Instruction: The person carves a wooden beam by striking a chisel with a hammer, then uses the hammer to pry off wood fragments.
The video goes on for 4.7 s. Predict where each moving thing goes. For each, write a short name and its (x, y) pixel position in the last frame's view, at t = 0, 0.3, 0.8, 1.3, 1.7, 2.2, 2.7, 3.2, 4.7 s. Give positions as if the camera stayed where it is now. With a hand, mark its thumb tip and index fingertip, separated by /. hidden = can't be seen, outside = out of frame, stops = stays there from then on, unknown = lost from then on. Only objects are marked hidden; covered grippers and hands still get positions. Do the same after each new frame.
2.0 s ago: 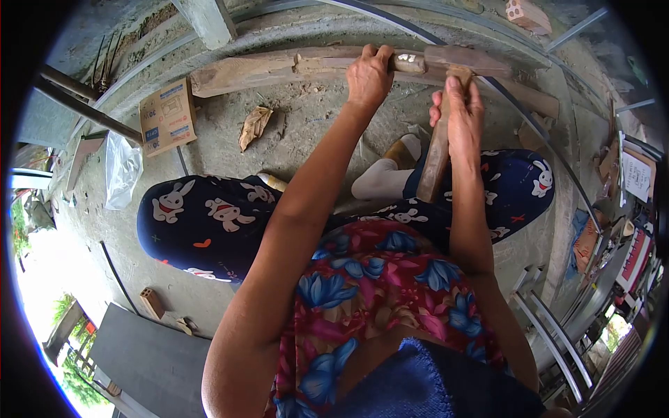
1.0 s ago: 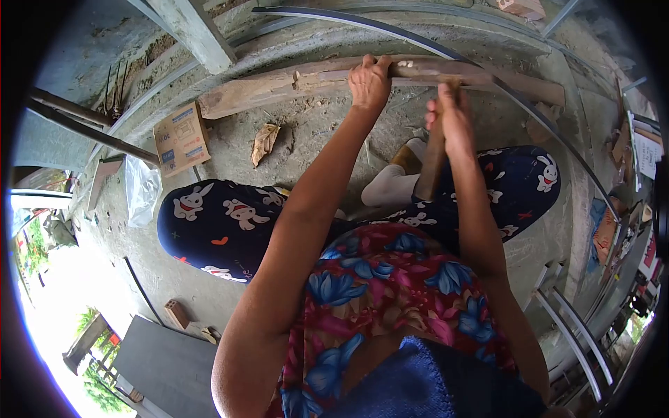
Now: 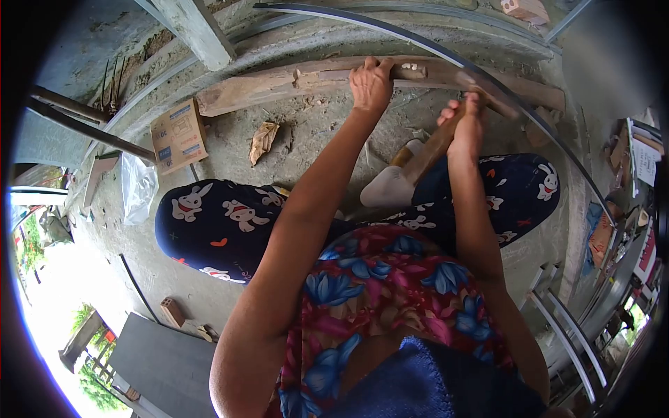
hammer with wooden handle: (460, 117) (450, 122) (441, 121) (448, 126) (453, 127) (441, 128) (452, 130) (438, 136) (445, 135)
chisel with wooden handle: (376, 73) (374, 73) (374, 75) (373, 78) (374, 80) (372, 80) (370, 81) (366, 83) (363, 84)
left hand: (386, 76)/(390, 63) (386, 76)/(389, 63) (385, 77)/(391, 67) (382, 80)/(390, 70) (386, 80)/(393, 74) (384, 82)/(394, 72) (382, 84)/(390, 75) (382, 87)/(389, 78) (376, 87)/(381, 80)
right hand: (474, 92)/(464, 95) (462, 91)/(450, 94) (454, 92)/(449, 98) (456, 95)/(450, 100) (470, 99)/(458, 102) (450, 100)/(439, 109) (462, 100)/(450, 106) (440, 104)/(431, 118) (446, 106)/(438, 114)

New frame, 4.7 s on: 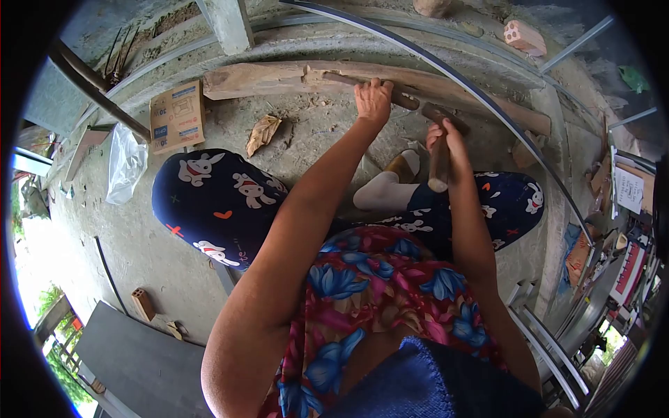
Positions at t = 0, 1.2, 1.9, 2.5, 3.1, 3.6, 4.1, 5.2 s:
hammer with wooden handle: (441, 141) (435, 140) (431, 140) (430, 110) (429, 101) (382, 66) (319, 38) (207, 74)
chisel with wooden handle: (372, 89) (368, 91) (367, 90) (363, 71) (267, 65) (261, 80) (264, 83) (265, 77)
left hand: (383, 93)/(389, 88) (380, 96)/(385, 91) (379, 95)/(383, 89) (379, 79)/(372, 63) (264, 50)/(260, 51) (255, 69)/(244, 73) (262, 70)/(250, 78) (269, 66)/(256, 74)
right hand: (444, 116)/(436, 122) (437, 116)/(428, 124) (435, 114)/(426, 121) (434, 90)/(421, 90) (434, 81)/(419, 77) (375, 51)/(365, 49) (299, 33)/(306, 33) (210, 80)/(213, 68)

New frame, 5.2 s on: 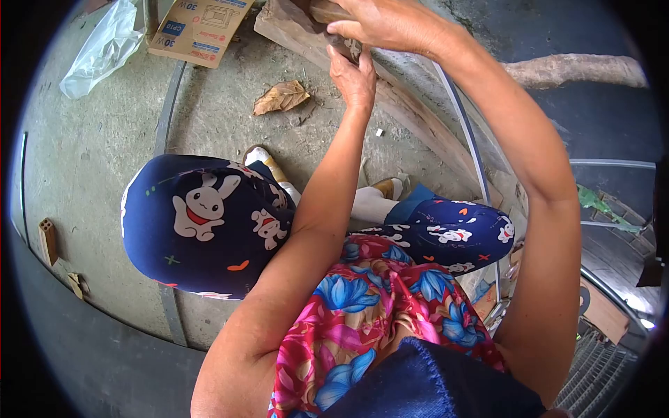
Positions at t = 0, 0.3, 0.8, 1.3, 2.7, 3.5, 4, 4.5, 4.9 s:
hammer with wooden handle: (334, 10) (336, 15) (334, 22) (397, 21) (336, 25) (322, 27) (310, 10) (309, 9) (317, 16)
left hand: (366, 46)/(341, 41) (366, 45)/(342, 43) (372, 52)/(346, 41) (352, 40)/(329, 41) (356, 43)/(331, 47) (366, 49)/(337, 49) (366, 53)/(339, 52) (368, 53)/(341, 53) (372, 56)/(345, 56)
right hand: (337, 22)/(343, 8) (341, 30)/(341, 12) (353, 30)/(340, 17) (409, 44)/(412, 19) (354, 42)/(362, 23) (333, 40)/(328, 21) (328, 25)/(340, 8) (330, 24)/(340, 6) (334, 30)/(347, 16)

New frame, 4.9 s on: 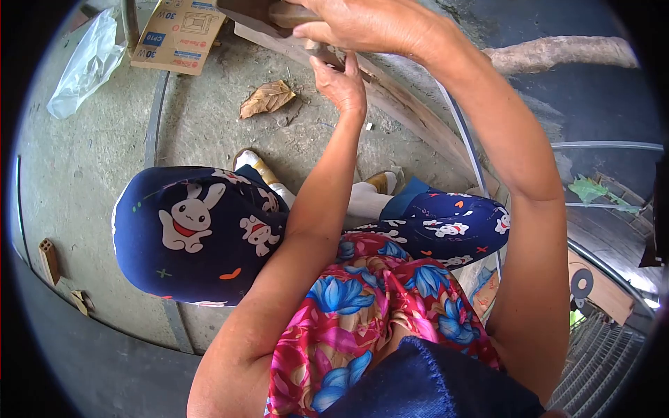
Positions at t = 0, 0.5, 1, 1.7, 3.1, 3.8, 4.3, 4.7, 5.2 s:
hammer with wooden handle: (287, 15) (298, 15) (307, 22) (479, 87) (524, 176) (520, 175) (512, 166) (536, 136) (485, 112)
chisel with wooden handle: (332, 59) (326, 56) (342, 63) (386, 64) (412, 56) (415, 60) (409, 79) (412, 82) (403, 85)
left hand: (355, 50)/(326, 52) (347, 46)/(320, 44) (357, 51)/(330, 51) (395, 71)/(385, 53) (421, 72)/(411, 53) (421, 77)/(412, 59) (424, 89)/(415, 74) (424, 91)/(418, 73) (419, 83)/(416, 71)
right hand: (305, 27)/(320, 11) (317, 33)/(323, 14) (324, 38)/(334, 19) (464, 87)/(464, 75) (518, 175)/(517, 163) (513, 175)/(513, 160) (504, 168)/(508, 151) (527, 148)/(529, 128) (479, 127)/(484, 108)

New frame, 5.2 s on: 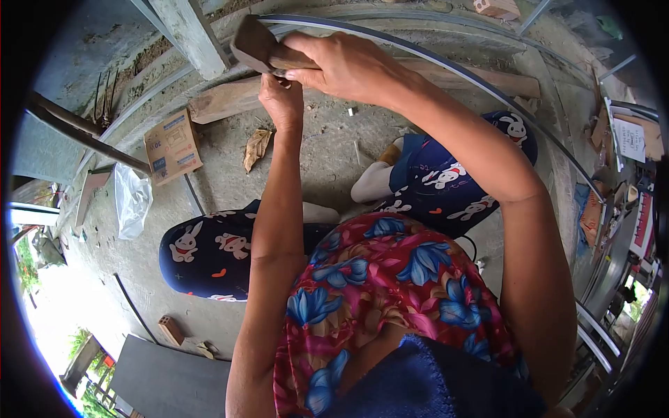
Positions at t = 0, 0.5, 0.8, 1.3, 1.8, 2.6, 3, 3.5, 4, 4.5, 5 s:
hammer with wooden handle: (291, 59) (365, 41) (405, 28) (424, 27) (411, 37) (299, 67) (309, 23) (390, 40) (393, 35) (380, 39) (350, 39)
chisel with wooden handle: (283, 84) (277, 42) (314, 46) (274, 56) (278, 63) (288, 85) (289, 53) (314, 47) (278, 56) (278, 60) (279, 66)
left hand: (294, 70)/(282, 66) (290, 36)/(266, 33) (334, 43)/(315, 32) (289, 53)/(269, 51) (300, 60)/(281, 60) (298, 75)/(290, 71) (308, 54)/(284, 45) (321, 60)/(312, 35) (295, 57)/(272, 48) (297, 62)/(274, 53) (300, 67)/(277, 59)
right hand: (292, 76)/(295, 54) (347, 59)/(349, 33) (389, 30)/(392, 17) (405, 30)/(410, 20) (392, 44)/(397, 32) (308, 82)/(309, 64) (293, 37)/(307, 23) (358, 15)/(362, 23) (365, 6)/(367, 12) (347, 26)/(352, 28) (319, 41)/(328, 35)

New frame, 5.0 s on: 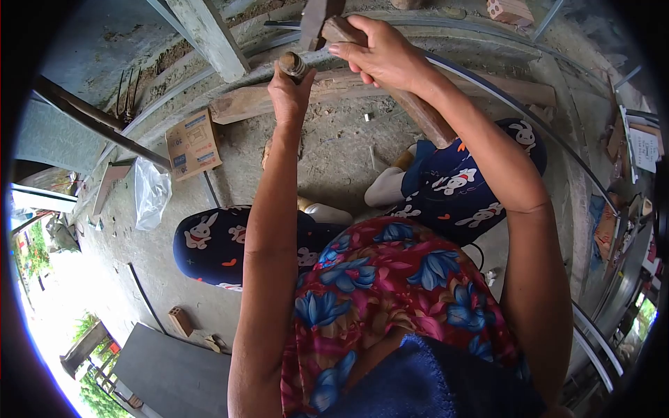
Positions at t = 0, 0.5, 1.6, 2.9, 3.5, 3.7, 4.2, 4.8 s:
hammer with wooden handle: (358, 47) (284, 54) (305, 23) (380, 48) (398, 58) (391, 60) (360, 59) (214, 102)
chisel with wooden handle: (295, 71) (295, 76) (289, 54) (264, 82) (268, 88) (269, 90) (267, 94) (271, 96)
left hand: (315, 72)/(293, 65) (309, 72)/(293, 67) (303, 50)/(283, 45) (274, 67)/(263, 75) (272, 74)/(263, 80) (271, 76)/(261, 81) (267, 79)/(259, 85) (270, 82)/(259, 88)
right hand: (328, 49)/(337, 42) (284, 69)/(289, 45) (272, 11)/(283, 20) (349, 45)/(354, 40) (368, 53)/(372, 49) (360, 57)/(365, 54) (331, 66)/(340, 60) (221, 109)/(214, 92)

